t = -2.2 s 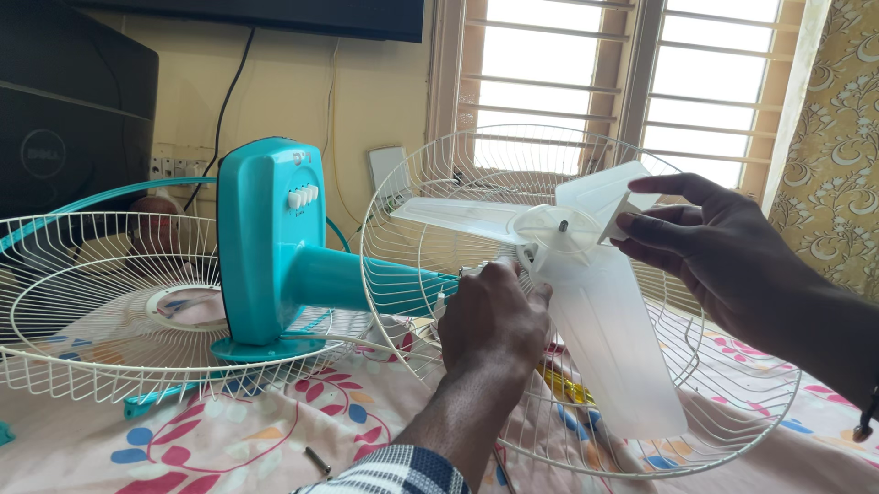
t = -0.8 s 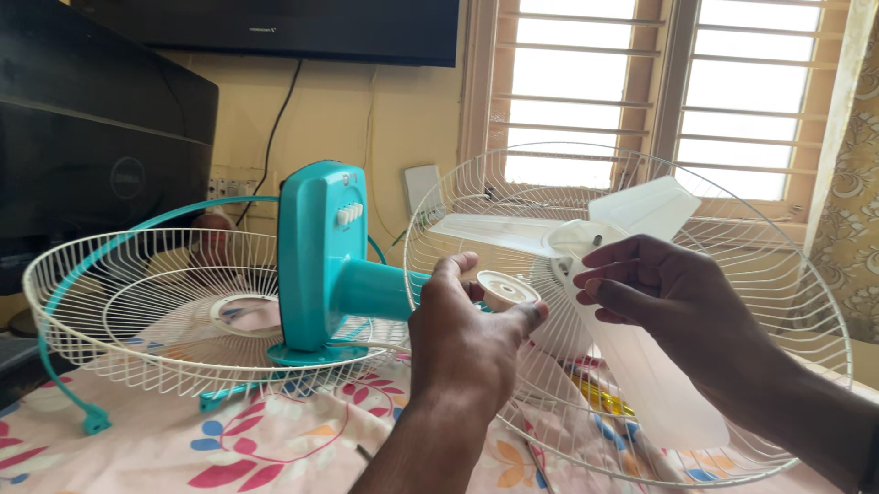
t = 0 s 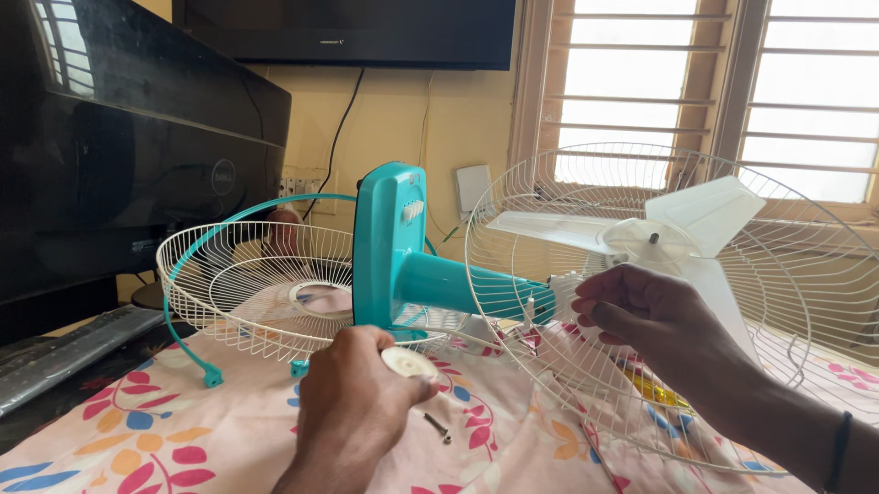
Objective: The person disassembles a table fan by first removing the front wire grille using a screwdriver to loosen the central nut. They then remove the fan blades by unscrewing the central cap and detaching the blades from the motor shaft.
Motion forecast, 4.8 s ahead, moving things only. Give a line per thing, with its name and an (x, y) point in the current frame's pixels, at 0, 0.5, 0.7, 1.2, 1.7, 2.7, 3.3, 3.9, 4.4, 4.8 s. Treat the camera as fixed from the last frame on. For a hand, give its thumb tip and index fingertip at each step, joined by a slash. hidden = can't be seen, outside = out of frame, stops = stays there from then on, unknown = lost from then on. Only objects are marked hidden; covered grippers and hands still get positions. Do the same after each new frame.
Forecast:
round white blade cap: (409, 364) (380, 390) (381, 390) (391, 382) (402, 373) stops
left hand: (434, 386)/(383, 347) (400, 411)/(351, 370) (401, 410)/(345, 361) (440, 353)/(406, 319) (546, 287)/(523, 275) (646, 251)/(603, 241) (648, 256)/(601, 247) (643, 258)/(588, 236) (631, 254)/(587, 232) (626, 253)/(578, 236)
right hand: (590, 298)/(582, 299) (599, 299)/(589, 297) (618, 298)/(605, 290) (666, 271)/(657, 261) (727, 247)/(721, 231) (678, 282)/(680, 272) (703, 252)/(702, 247) (669, 293)/(685, 193) (663, 296)/(689, 200) (650, 283)/(685, 199)

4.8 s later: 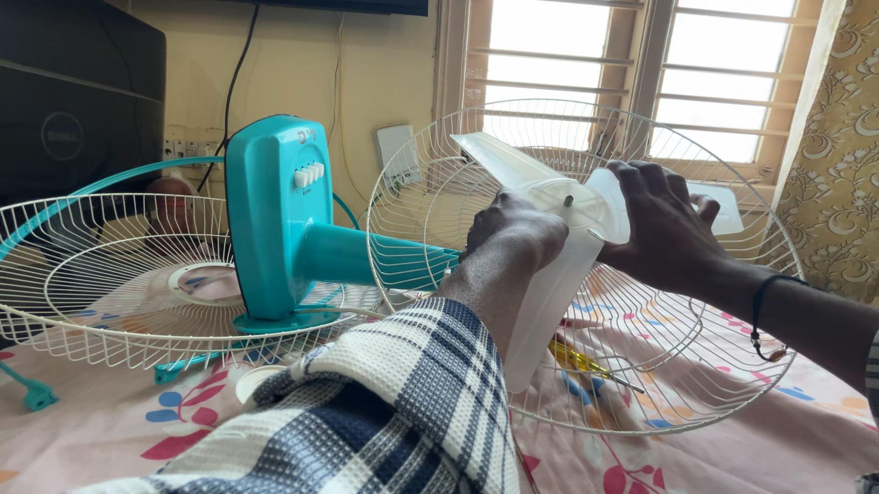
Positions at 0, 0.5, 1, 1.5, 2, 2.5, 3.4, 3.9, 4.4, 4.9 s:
translucent white three-blade fan rotor: (567, 210) (571, 213) (575, 214) (573, 215) (576, 214) (577, 205) (567, 196) (567, 229) (457, 261) (360, 300)
left hand: (554, 228)/(506, 211) (560, 226)/(504, 213) (573, 225)/(508, 217) (572, 220)/(503, 222) (563, 241)/(538, 211) (575, 223)/(542, 212) (550, 197)/(536, 217) (543, 227)/(546, 249) (424, 238)/(426, 266) (315, 254)/(317, 278)
right hand: (580, 260)/(617, 168) (606, 248)/(656, 181) (650, 230)/(620, 247) (626, 230)/(608, 237) (632, 227)/(610, 238) (637, 213)/(615, 227) (639, 217)/(615, 235) (669, 253)/(648, 244) (653, 229)/(621, 240) (548, 318)/(524, 339)

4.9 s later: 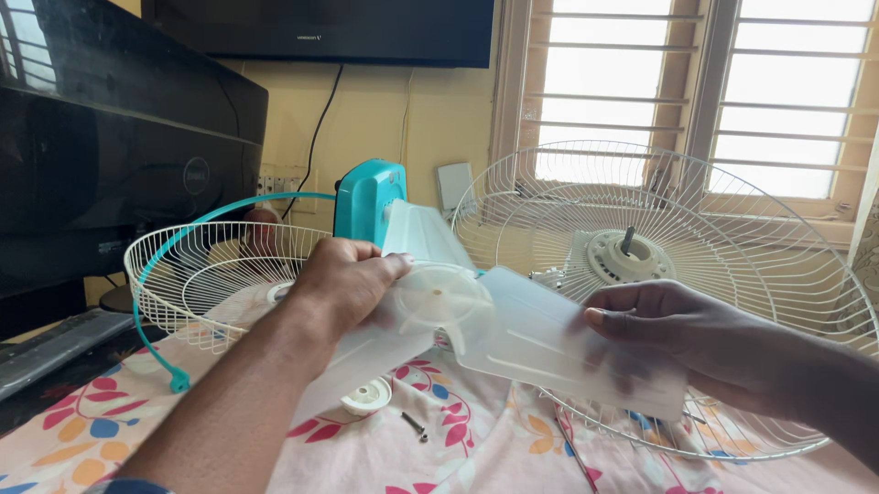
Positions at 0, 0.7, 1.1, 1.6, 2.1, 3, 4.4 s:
translucent white three-blade fan rotor: (438, 301) (494, 257) (409, 248) (187, 246) (214, 294) (266, 314) (327, 320)
left hand: (404, 262)/(402, 282) (415, 241)/(395, 261) (346, 255)/(319, 281) (130, 301)/(124, 325) (233, 301)/(229, 316) (266, 329)/(240, 337) (486, 271)/(443, 274)
right hand: (599, 317)/(577, 337) (632, 305)/(615, 318) (605, 264)/(584, 280) (521, 298)/(504, 288) (505, 317)/(491, 309) (387, 375)/(369, 344) (765, 342)/(839, 308)

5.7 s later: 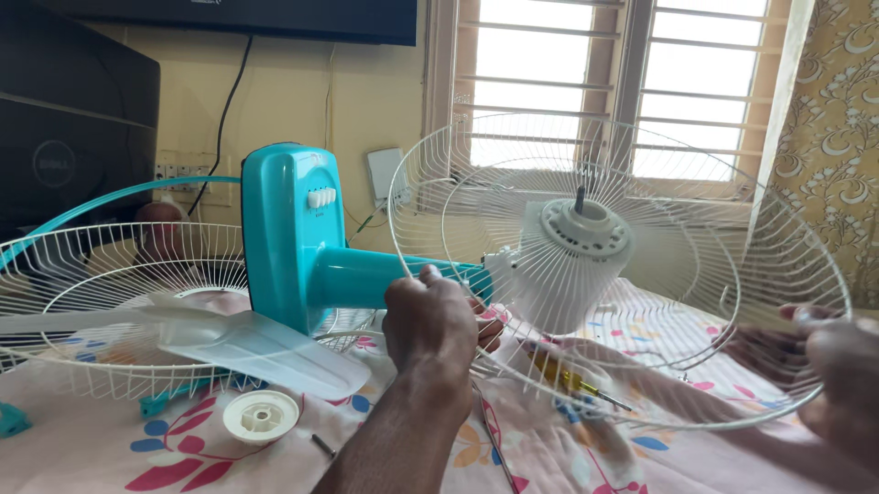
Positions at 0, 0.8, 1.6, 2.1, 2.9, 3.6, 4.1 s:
teal table fan body with rear grille: (446, 280) (428, 283) (465, 287) (459, 283) (490, 301) (491, 303) (486, 297)
left hand: (425, 264)/(463, 301) (449, 180)/(482, 239) (469, 279)/(450, 262) (439, 319)/(446, 258) (470, 348)/(464, 293) (473, 346)/(461, 297) (469, 332)/(453, 296)
right hand: (775, 319)/(736, 325) (864, 229)/(812, 258) (666, 235)/(723, 192) (656, 242)/(712, 184) (677, 173)/(717, 107) (641, 211)/(685, 119) (557, 273)/(558, 262)

